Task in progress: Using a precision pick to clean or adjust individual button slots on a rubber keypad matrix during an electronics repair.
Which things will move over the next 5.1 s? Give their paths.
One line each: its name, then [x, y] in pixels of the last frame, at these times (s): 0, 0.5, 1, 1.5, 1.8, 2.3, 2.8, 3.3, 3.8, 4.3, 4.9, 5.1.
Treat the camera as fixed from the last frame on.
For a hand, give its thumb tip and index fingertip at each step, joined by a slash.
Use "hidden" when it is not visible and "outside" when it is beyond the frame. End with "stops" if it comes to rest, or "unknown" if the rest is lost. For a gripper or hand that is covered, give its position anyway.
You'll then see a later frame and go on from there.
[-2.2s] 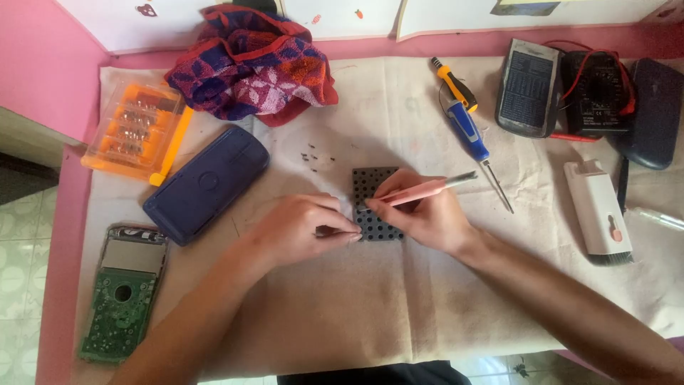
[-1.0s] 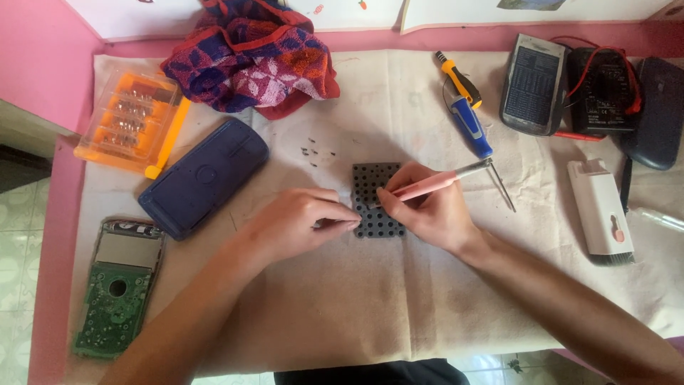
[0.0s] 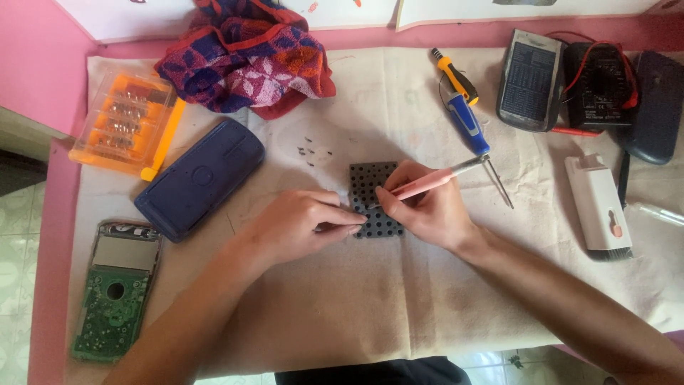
pink precision pick with brush end: [424, 183] [422, 187] [423, 187] [432, 183] [427, 182] [444, 180] [439, 185] stops
left hand: [357, 226]/[362, 224] [357, 226]/[362, 223] [357, 226]/[361, 225] [356, 219]/[361, 213] [350, 214]/[357, 178] [351, 215]/[356, 172] [361, 231]/[364, 172] [360, 231]/[363, 173] [359, 228]/[361, 173] [361, 231]/[360, 173] [353, 203]/[351, 164] [372, 245]/[353, 154]

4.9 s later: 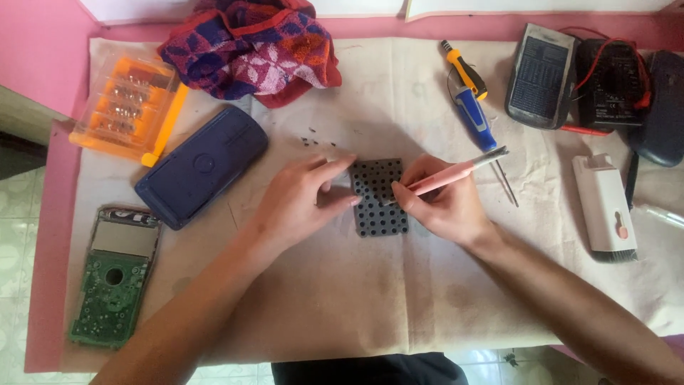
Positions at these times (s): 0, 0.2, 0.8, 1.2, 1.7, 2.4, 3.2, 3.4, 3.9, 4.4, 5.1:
pink precision pick with brush end: [446, 176] [444, 178] [468, 168] [456, 171] [469, 166] [460, 166] [462, 162] [462, 163] [472, 166] [463, 172] [461, 172]
left hand: [357, 197]/[356, 157] [375, 239]/[358, 147] stops
right hand: [391, 185]/[399, 188] [389, 187]/[397, 189] [404, 178]/[411, 183] [401, 182]/[410, 185] [408, 178]/[415, 183] [405, 181]/[413, 186] [406, 179]/[417, 184] [406, 179]/[415, 185] [415, 181]/[423, 188] [407, 192]/[416, 195] [405, 191]/[415, 194]

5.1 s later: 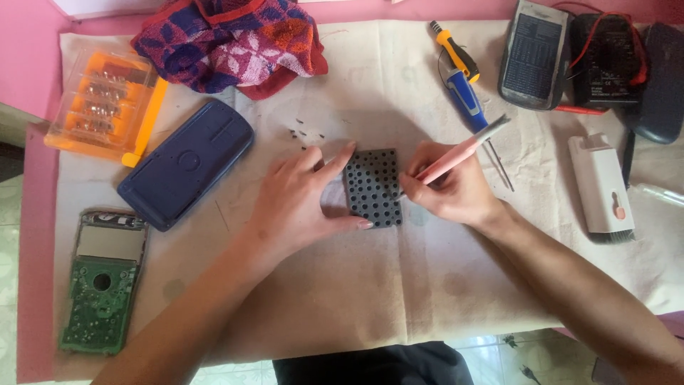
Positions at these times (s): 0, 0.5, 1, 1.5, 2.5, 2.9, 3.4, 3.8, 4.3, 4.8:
pink precision pick with brush end: [453, 157] [448, 159] [454, 158] [470, 156] [446, 176] [448, 171] [464, 158] [436, 174] [438, 175] [448, 172]
right hand: [397, 180]/[407, 183] [397, 181]/[407, 185] [398, 183]/[410, 186] [412, 176]/[423, 183] [390, 196]/[403, 195] [394, 194]/[403, 191] [404, 185]/[413, 181] [381, 201]/[389, 194] [383, 202]/[393, 193] [390, 191]/[399, 186]

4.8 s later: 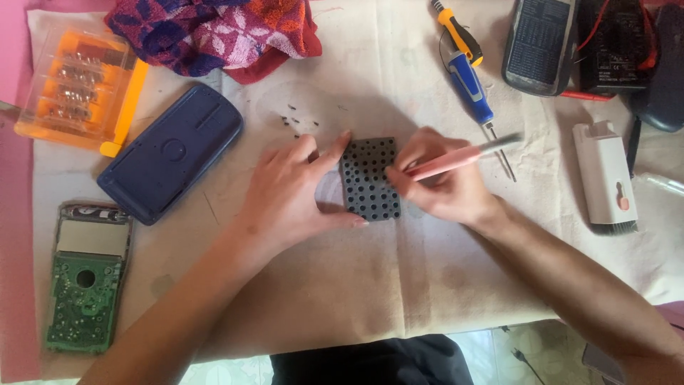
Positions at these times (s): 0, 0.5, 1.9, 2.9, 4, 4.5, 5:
pink precision pick with brush end: [449, 161] [445, 167] [441, 159] [428, 168] [438, 169] [430, 168] [428, 169]
right hand: [388, 182]/[397, 176] [382, 191]/[394, 183] [382, 182]/[392, 182] [371, 189]/[380, 185] stops

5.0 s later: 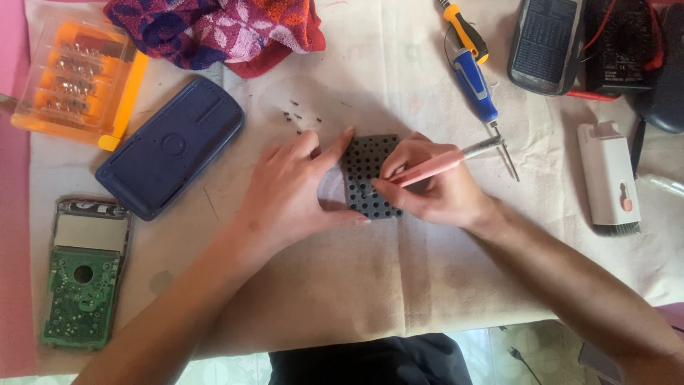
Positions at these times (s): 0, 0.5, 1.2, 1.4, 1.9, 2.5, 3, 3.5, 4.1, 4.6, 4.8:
pink precision pick with brush end: [432, 167] [431, 170] [441, 163] [436, 165] [435, 169] [431, 169] [425, 177] stops
right hand: [374, 189]/[383, 181] [372, 193]/[379, 181] [380, 184]/[390, 181] [375, 185]/[382, 178] [374, 184]/[383, 179] [373, 186]/[383, 184] [367, 197]/[376, 188] [362, 201]/[368, 186] [365, 194]/[373, 183] [364, 193]/[373, 187] [362, 199]/[373, 191]

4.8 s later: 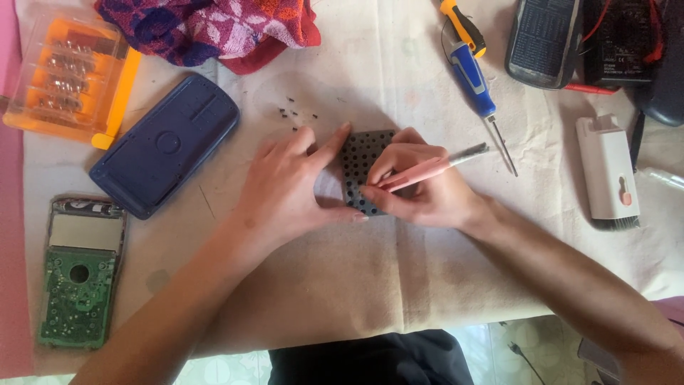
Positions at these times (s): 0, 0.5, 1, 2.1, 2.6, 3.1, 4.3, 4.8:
pink precision pick with brush end: [418, 172] [419, 168] [417, 173] [413, 170] [419, 172] [434, 161] [418, 172] [422, 172]
right hand: [359, 195]/[370, 187] [359, 190]/[368, 178] [357, 197]/[367, 182] [363, 192]/[366, 185] [360, 196]/[369, 186] [371, 184]/[382, 180] [360, 193]/[368, 184] [361, 186]/[375, 185]

